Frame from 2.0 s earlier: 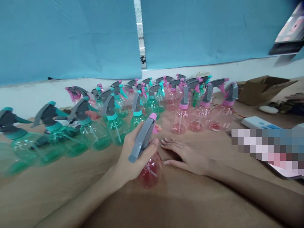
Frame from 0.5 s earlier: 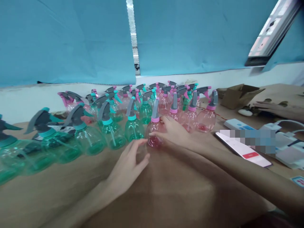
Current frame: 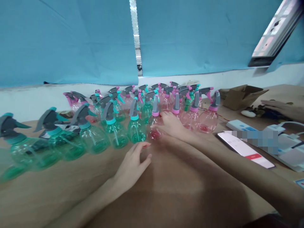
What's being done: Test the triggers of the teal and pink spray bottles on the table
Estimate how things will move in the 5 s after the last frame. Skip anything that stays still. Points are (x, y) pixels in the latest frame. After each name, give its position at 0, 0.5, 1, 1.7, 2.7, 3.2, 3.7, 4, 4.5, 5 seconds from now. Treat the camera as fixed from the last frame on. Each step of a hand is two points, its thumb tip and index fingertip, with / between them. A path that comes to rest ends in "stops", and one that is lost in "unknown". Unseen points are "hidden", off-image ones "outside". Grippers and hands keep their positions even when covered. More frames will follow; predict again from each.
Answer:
pink spray bottle with grey trigger head: (176, 113) (176, 113) (179, 117) (188, 143) (136, 154) (140, 152) stops
left hand: (148, 154)/(150, 147) (161, 141)/(163, 138) (172, 145)/(175, 143) (179, 140)/(171, 126) (146, 140)/(143, 142) (144, 138)/(147, 129) unknown
right hand: (152, 126)/(158, 119) (178, 123)/(179, 116) (170, 119)/(177, 111) (172, 149)/(179, 139) unknown

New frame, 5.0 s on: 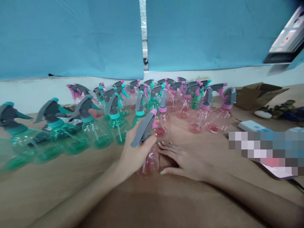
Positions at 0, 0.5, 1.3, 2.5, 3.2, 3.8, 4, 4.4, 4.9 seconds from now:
left hand: (151, 135)/(156, 119) (152, 136)/(153, 134) (152, 135)/(155, 121) (152, 136)/(157, 118) (152, 136)/(154, 133) (153, 135)/(157, 121) stops

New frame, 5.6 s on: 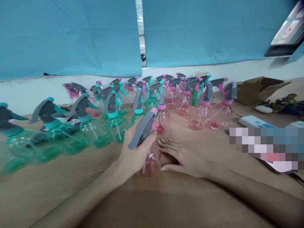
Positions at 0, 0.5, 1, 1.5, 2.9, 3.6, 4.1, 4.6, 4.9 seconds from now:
pink spray bottle with grey trigger head: (149, 150) (149, 150) (150, 150) (149, 150) (150, 150) (166, 146) (193, 132) (189, 115) (182, 111)
left hand: (152, 133)/(154, 129) (154, 133)/(156, 125) (153, 133)/(157, 124) (154, 133)/(157, 123) (153, 134)/(156, 126) (170, 129)/(171, 124) (206, 124)/(196, 109) (179, 146)/(179, 136) (178, 148)/(181, 140)
right hand: (164, 172)/(158, 144) (164, 172)/(157, 145) (164, 172)/(157, 144) (164, 171)/(157, 145) (164, 172)/(157, 146) (173, 174)/(168, 142) (192, 149)/(193, 132) (188, 124)/(192, 112) (182, 118)/(187, 109)

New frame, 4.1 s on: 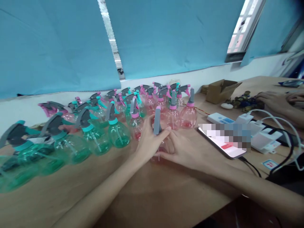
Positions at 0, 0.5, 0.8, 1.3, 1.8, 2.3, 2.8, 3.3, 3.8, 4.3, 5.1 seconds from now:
pink spray bottle with grey trigger head: (158, 137) (160, 122) (156, 118) stops
pink spray bottle with grey trigger head: (173, 113) (173, 113) (173, 113) (173, 113) (173, 113) (172, 113) (174, 118) (166, 131) (116, 160) (108, 163) (106, 164)
left hand: (167, 129)/(160, 117) (153, 151)/(153, 142) (153, 153)/(156, 145) (153, 153)/(155, 146) (152, 153)/(155, 146) (152, 152)/(154, 146) (157, 148)/(156, 141) (159, 148)/(157, 133) (121, 147)/(118, 131) (110, 149)/(112, 130) (112, 148)/(113, 143)
right hand: (158, 152)/(160, 137) (160, 130)/(164, 118) (156, 125)/(161, 116) (154, 123)/(158, 115) (177, 116)/(177, 112) (168, 116)/(174, 109) (170, 123)/(177, 113) (158, 140)/(168, 130) (105, 194)/(119, 151) (122, 183)/(122, 156) (139, 179)/(133, 156)

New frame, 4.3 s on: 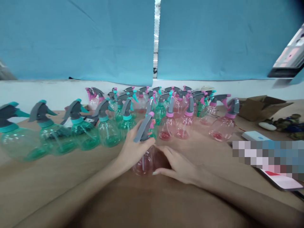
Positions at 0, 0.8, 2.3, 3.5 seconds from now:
left hand: (152, 138)/(155, 121) (153, 137)/(154, 133) (155, 137)/(157, 123) (151, 140)/(155, 129)
right hand: (156, 174)/(154, 148) (169, 175)/(162, 151) (169, 172)/(161, 151) unknown

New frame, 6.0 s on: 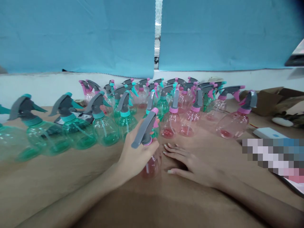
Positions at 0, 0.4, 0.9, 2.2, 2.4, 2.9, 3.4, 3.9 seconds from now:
pink spray bottle with grey trigger head: (149, 151) (149, 151) (149, 151) (151, 153) (151, 153) (154, 151) (201, 149) (224, 136)
left hand: (153, 139)/(157, 123) (154, 137)/(157, 120) (155, 136)/(158, 121) (157, 139)/(159, 122) (158, 139)/(158, 121) (160, 138)/(163, 124) (223, 134)/(215, 122) (223, 148)/(211, 127)
right hand: (172, 174)/(164, 151) (172, 174)/(164, 151) (172, 174)/(164, 151) (172, 174)/(164, 150) (172, 174)/(164, 151) (171, 175)/(163, 152) (202, 179)/(200, 139) (223, 147)/(223, 130)

